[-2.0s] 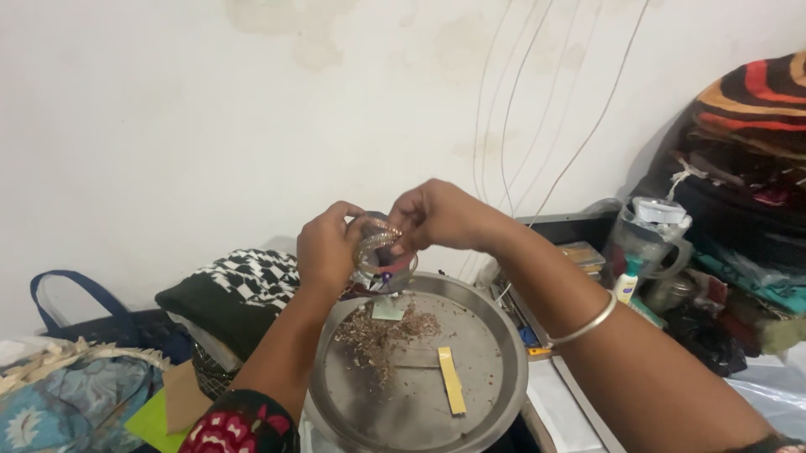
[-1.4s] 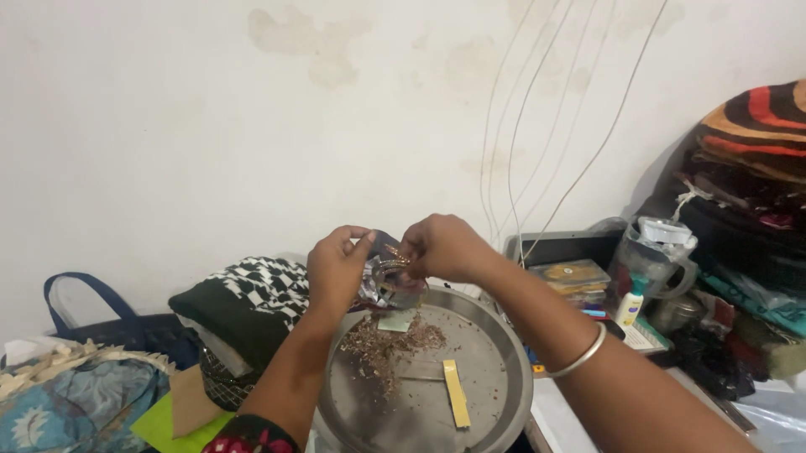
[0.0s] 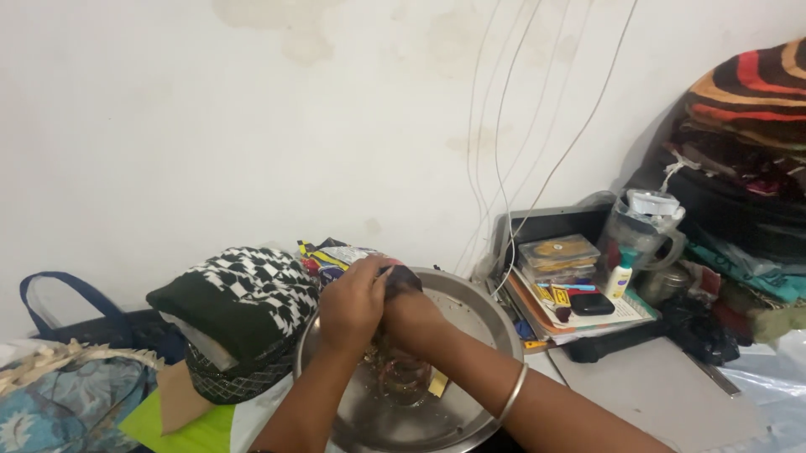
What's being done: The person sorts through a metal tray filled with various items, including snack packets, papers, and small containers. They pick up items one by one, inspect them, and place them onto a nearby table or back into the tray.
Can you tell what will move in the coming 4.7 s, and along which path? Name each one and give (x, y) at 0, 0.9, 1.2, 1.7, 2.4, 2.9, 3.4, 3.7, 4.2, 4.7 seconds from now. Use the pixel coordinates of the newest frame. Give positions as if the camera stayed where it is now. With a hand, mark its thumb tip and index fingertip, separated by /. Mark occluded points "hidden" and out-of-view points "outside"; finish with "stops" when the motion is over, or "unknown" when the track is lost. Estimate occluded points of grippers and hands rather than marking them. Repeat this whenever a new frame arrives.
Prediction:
foil snack packet: (378, 269) (384, 282) (391, 282) (389, 285) (385, 288) (385, 286) (377, 288) (353, 262) (374, 283) (368, 282)
bunch of bangles: (403, 375) (412, 365) (412, 365) (412, 365) (412, 365) (412, 365) (412, 365) (418, 374) (402, 356) (402, 360)
yellow strip: (438, 383) (438, 383) (438, 383) (438, 383) (437, 355) (408, 297) (384, 315) (370, 287) (380, 310) (371, 305)
left hand: (387, 272)/(387, 260) (386, 269)/(385, 260) (397, 271)/(395, 263) (395, 273)/(394, 264) (388, 272)/(388, 263) (384, 262)/(381, 256) (360, 250)/(354, 249) (332, 235)/(334, 234) (357, 248)/(352, 245) (348, 245)/(343, 244)
right hand: (387, 324)/(384, 316) (449, 294)/(443, 286) (534, 295)/(531, 292) (544, 294)/(557, 288) (447, 355)/(437, 347) (416, 292)/(425, 278) (419, 310)/(420, 302) (429, 352)/(429, 317) (412, 368)/(416, 338) (414, 352)/(404, 330)

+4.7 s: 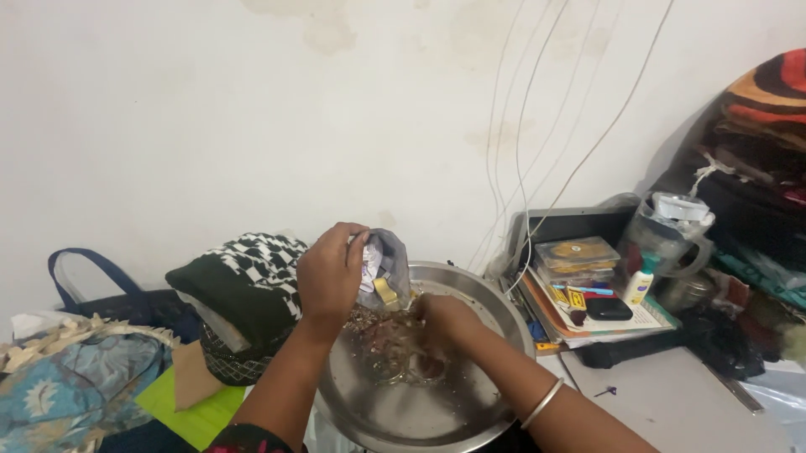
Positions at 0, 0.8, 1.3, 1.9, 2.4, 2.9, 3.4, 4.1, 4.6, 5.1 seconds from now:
foil snack packet: (383, 271) (377, 265) (380, 272) (386, 244) (373, 223) (375, 239) (387, 228) (370, 216) (373, 215) (393, 219)
bunch of bangles: (413, 350) (400, 333) (423, 319) (435, 218) (383, 195) hidden hidden hidden hidden hidden
multicolored bangle: hidden hidden (386, 361) (386, 361) (386, 361) (386, 361) (386, 361) (386, 361) (396, 354) (458, 187)
left hand: (364, 233)/(360, 231) (356, 230)/(352, 230) (361, 235)/(357, 233) (371, 203)/(365, 202) (345, 180)/(340, 187) (368, 171)/(369, 184) (371, 169)/(371, 176) (343, 150)/(345, 159) (349, 158)/(347, 167) (381, 169)/(375, 173)
right hand: (425, 343)/(416, 320) (401, 327)/(417, 325) (416, 309)/(421, 303) (442, 221)/(439, 224) (401, 177)/(406, 177) (382, 206)/(384, 190) (392, 209)/(382, 199) (437, 226)/(443, 231) (409, 330)/(415, 328) (476, 184)/(482, 174)

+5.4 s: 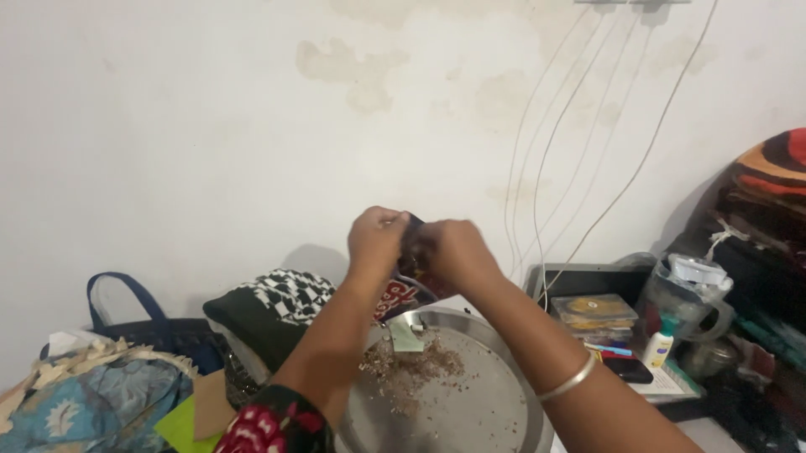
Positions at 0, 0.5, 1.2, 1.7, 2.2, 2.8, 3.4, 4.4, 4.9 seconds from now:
foil snack packet: (405, 273) (401, 260) (409, 272) (426, 262) (417, 265) (420, 261) (595, 331) outside outside
round metal tray: (441, 394) (441, 394) (441, 394) (441, 394) (435, 396) (481, 375) (626, 440) outside outside
pale green paper scrap: (405, 337) (405, 337) (461, 212) (433, 238) hidden hidden hidden hidden hidden
left hand: (404, 216)/(400, 220) (367, 199)/(371, 205) (392, 208)/(389, 214) (404, 202)/(400, 208) (384, 203)/(384, 206) (389, 196)/(396, 198) (555, 257)/(562, 257) (708, 422)/(707, 420) outside/(693, 417)
right hand: (427, 248)/(425, 244) (434, 325)/(443, 319) (474, 216)/(469, 206) (451, 237)/(439, 223) (505, 353)/(514, 346) (567, 347)/(569, 359) (732, 447)/outside outside (759, 452)/(752, 434)

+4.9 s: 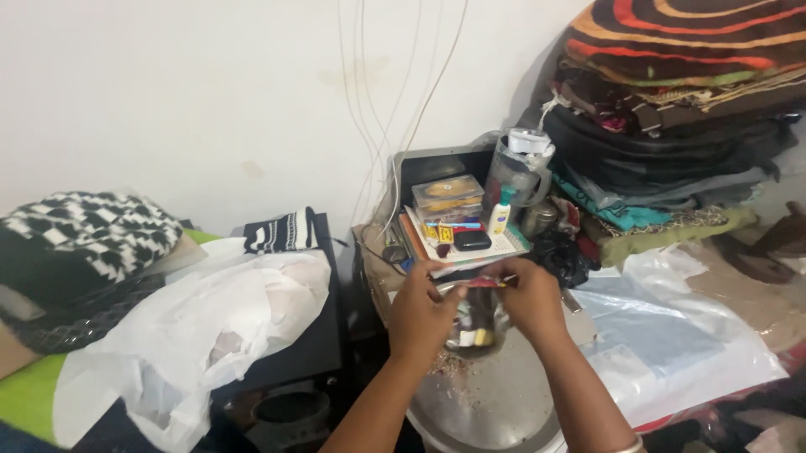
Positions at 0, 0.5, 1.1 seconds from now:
foil snack packet: (476, 315) (482, 300) (488, 350)
yellow strip: (481, 337) (488, 317) hidden
left hand: (465, 291)/(439, 267) (453, 291)/(462, 285) (432, 371)/(427, 338)
right hand: (491, 284)/(490, 272) (500, 289)/(498, 265) (479, 391)/(478, 372)

